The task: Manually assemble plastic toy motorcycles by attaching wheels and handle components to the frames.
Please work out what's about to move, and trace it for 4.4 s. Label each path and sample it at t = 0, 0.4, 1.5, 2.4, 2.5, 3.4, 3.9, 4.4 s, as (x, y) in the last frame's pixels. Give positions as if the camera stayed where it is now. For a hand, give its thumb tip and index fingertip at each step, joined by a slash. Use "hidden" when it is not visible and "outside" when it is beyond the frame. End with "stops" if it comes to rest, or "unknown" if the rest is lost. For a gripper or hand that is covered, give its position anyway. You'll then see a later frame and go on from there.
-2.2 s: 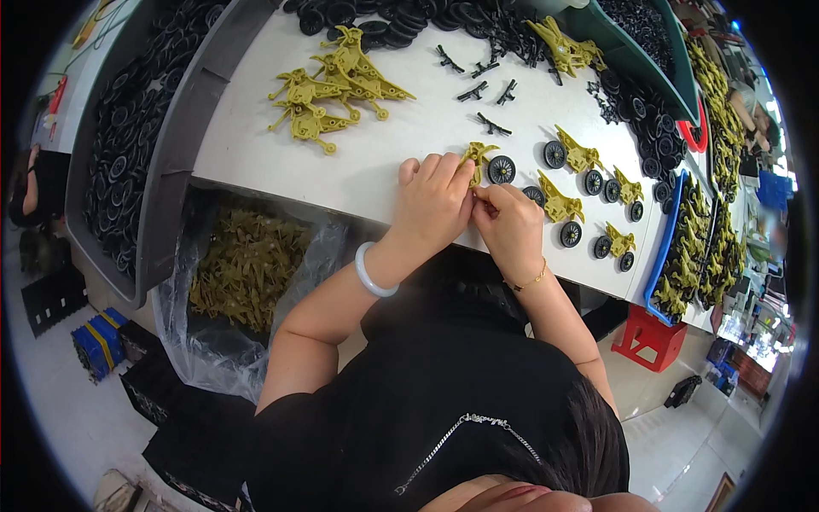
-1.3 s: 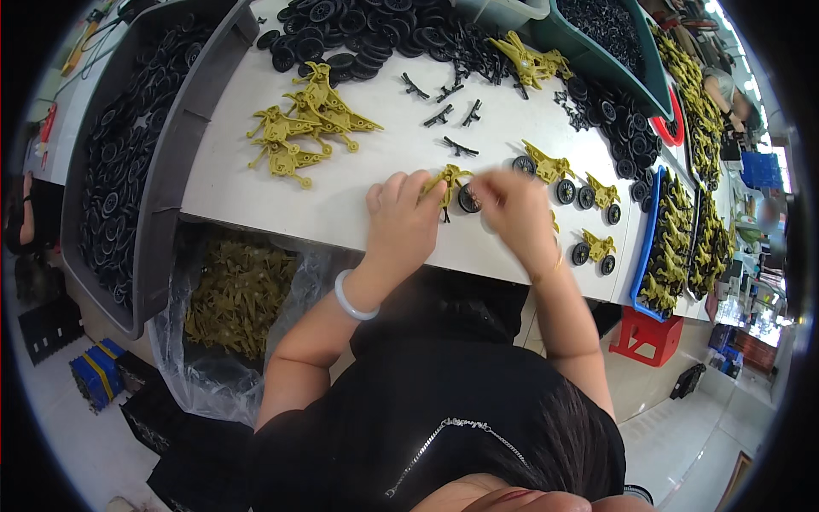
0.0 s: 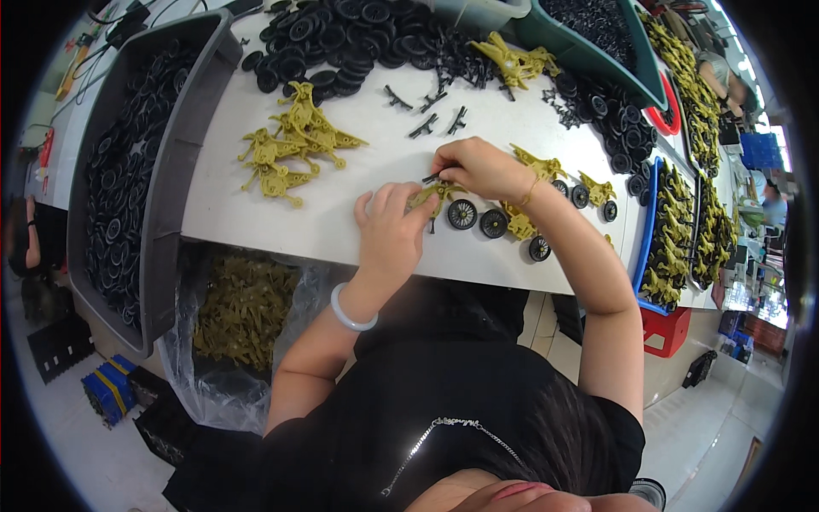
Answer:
yellow toy motorcycle: (435, 198) (398, 187) (391, 189) stops
black toy handlebar: (436, 175) (410, 163) stops
black toy handlebar: (424, 125) (423, 130) (545, 141) (535, 149) (527, 135) stops
left hand: (420, 222)/(435, 203) (382, 208)/(395, 190) (516, 176)/(518, 177) (517, 178)/(520, 178) (515, 175)/(520, 174) stops
right hand: (445, 178)/(439, 172) (432, 133)/(425, 122) (544, 155)/(539, 149) (544, 141)/(539, 137) (552, 108)/(546, 102) (536, 178)/(543, 180) stops

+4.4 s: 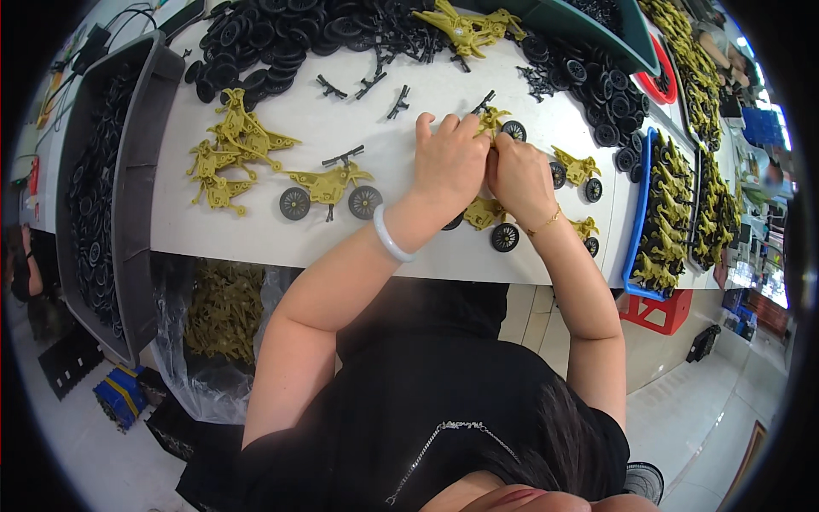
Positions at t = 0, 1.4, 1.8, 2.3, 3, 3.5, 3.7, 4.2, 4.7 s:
black toy handlebar: (399, 102) (493, 202) (480, 192) stops
small black kickstand: (493, 145) (489, 164) stops
small black kickstand: hidden hidden hidden (544, 109) (509, 198) (484, 234) stops
left hand: (477, 149)/(481, 149) (469, 240)/(472, 230) (465, 242)/(470, 228) (466, 239)/(476, 222) stops
right hand: (494, 155)/(501, 157) (500, 203)/(495, 197) (544, 117)/(542, 109) (545, 120)/(542, 112) (514, 208)/(522, 204) (488, 242)/(494, 244) (483, 245)/(491, 249) (482, 243)/(492, 250) (481, 244)/(487, 244)

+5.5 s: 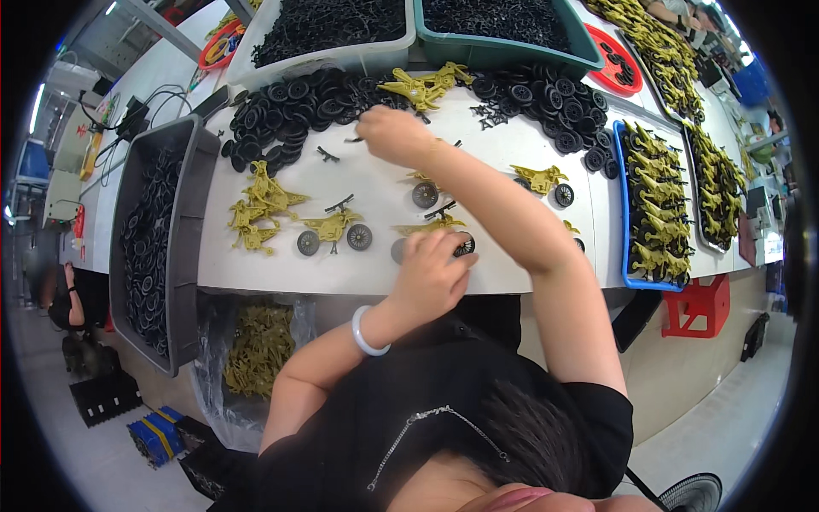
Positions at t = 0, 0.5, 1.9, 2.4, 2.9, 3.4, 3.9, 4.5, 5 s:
black toy handlebar: (356, 138) (573, 149) (548, 162) (544, 169) (542, 171) (545, 169) (543, 164) (540, 157) (540, 157)
small black kickstand: hidden hidden hidden hidden hidden hidden (475, 109) (560, 179) (547, 196)
left hand: (460, 274)/(473, 259) (530, 202)/(539, 191) (523, 202)/(534, 195) (528, 201)/(531, 200) (533, 200)/(532, 202) (534, 199)/(533, 201) (527, 195)/(530, 194) (534, 191)/(533, 193) (536, 191)/(534, 193)
right hand: (374, 140)/(370, 135) (571, 152)/(566, 143) (552, 170)/(547, 163) (553, 173)/(548, 167) (549, 176)/(543, 170) (550, 167)/(547, 161) (488, 124)/(485, 126) (564, 186)/(561, 175) (550, 201)/(554, 203)

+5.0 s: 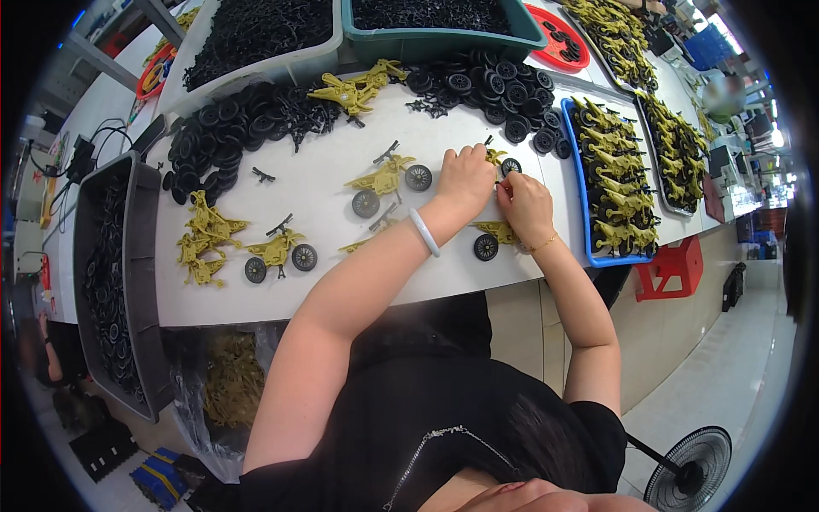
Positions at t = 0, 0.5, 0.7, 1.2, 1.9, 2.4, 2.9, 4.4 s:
black toy handlebar: (262, 175) (262, 175) (262, 175) (263, 172) (515, 210) (511, 212) (499, 202) (499, 202)
left hand: (485, 180)/(483, 183) (487, 179)/(484, 180) (487, 198)/(492, 186) (489, 295)/(497, 266) (492, 265)/(508, 245) (493, 261)/(504, 246) (479, 266)/(496, 244) (485, 268)/(494, 235)
right hand: (501, 188)/(506, 190) (505, 180)/(514, 175) (449, 125)/(453, 115) (272, 181)/(278, 166) (519, 214)/(515, 209) (518, 218)/(513, 214) (482, 133)/(481, 123) (510, 248)/(512, 241)

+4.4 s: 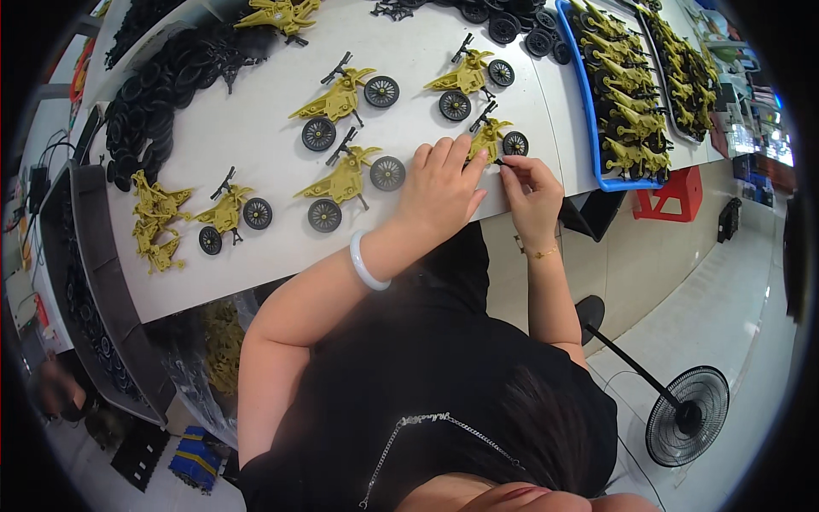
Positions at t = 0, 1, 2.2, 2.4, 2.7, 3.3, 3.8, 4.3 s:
yellow toy motorcycle: (228, 211) (228, 211) (228, 211) (228, 211) (228, 211) (239, 212) (253, 214) (259, 214)
yellow motorcycle frame half: (160, 255) (160, 255) (153, 228) (157, 227) (133, 270) (209, 256) (251, 234) (272, 215)
black toy handlebar: (223, 182) (223, 182) (223, 182) (223, 182) (223, 182) (227, 185) (233, 190) (232, 199)
small black kickstand: (237, 238) (237, 238) (237, 238) (237, 238) (237, 238) (256, 232) (271, 228) (276, 230)
small black kickstand: (499, 163) hidden (524, 159) stops
left hand: (476, 194)/(484, 154) (499, 201)/(504, 156) (173, 219)/(162, 198) (163, 213)/(155, 198) (141, 268)/(127, 259) (218, 281)/(199, 264) (258, 262)/(230, 240) (285, 235)/(264, 211)
right hand: (505, 168)/(507, 160) (523, 159)/(530, 164) (408, 190)/(400, 156) (411, 186)/(404, 158) (409, 184)/(400, 160) (290, 232)/(280, 223) (308, 223)/(308, 216) (307, 226)/(311, 223)

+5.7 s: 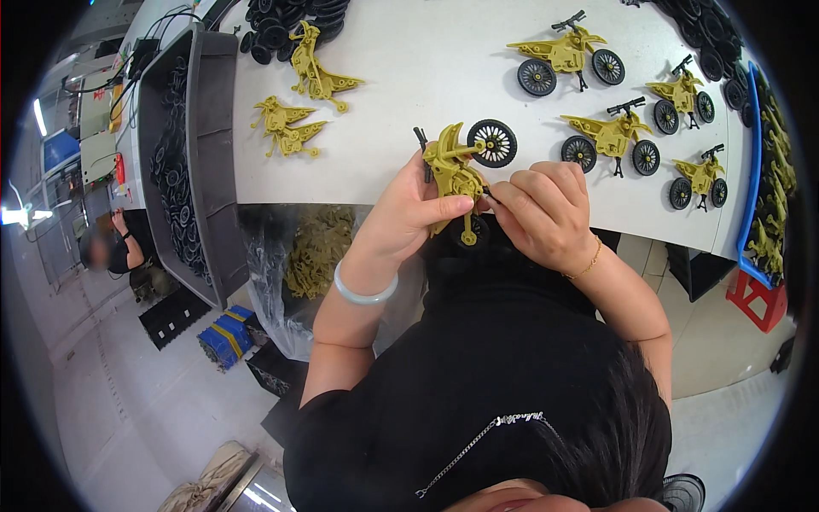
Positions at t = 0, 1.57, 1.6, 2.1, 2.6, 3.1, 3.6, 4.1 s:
yellow toy motorcycle: (461, 177) (470, 197) (470, 198) (486, 207) (492, 201) (482, 199) (487, 208) (490, 209)
yellow motorcycle frame half: (453, 174) (464, 196) (465, 197) (479, 207) (486, 199) (476, 199) (485, 207) (488, 208)
black toy handlebar: (424, 151) (437, 172) (437, 172) (453, 186) (461, 183) (449, 178) (455, 182) (458, 183)
small black kickstand: (488, 192) (499, 212) (500, 213) (506, 214) (512, 216) (518, 217) (515, 230) (519, 233)
left hand: (471, 195)/(464, 146) (481, 208)/(481, 174) (482, 209)/(481, 174) (508, 229)/(496, 176) (506, 215)/(503, 178) (494, 208)/(494, 181) (500, 220)/(499, 184) (502, 223)/(504, 183)
right hand: (502, 201)/(502, 191) (510, 220)/(506, 200) (510, 221)/(506, 200) (516, 200)/(515, 180) (525, 188)/(530, 176) (531, 226)/(540, 208) (535, 244)/(527, 226) (537, 239)/(533, 223)

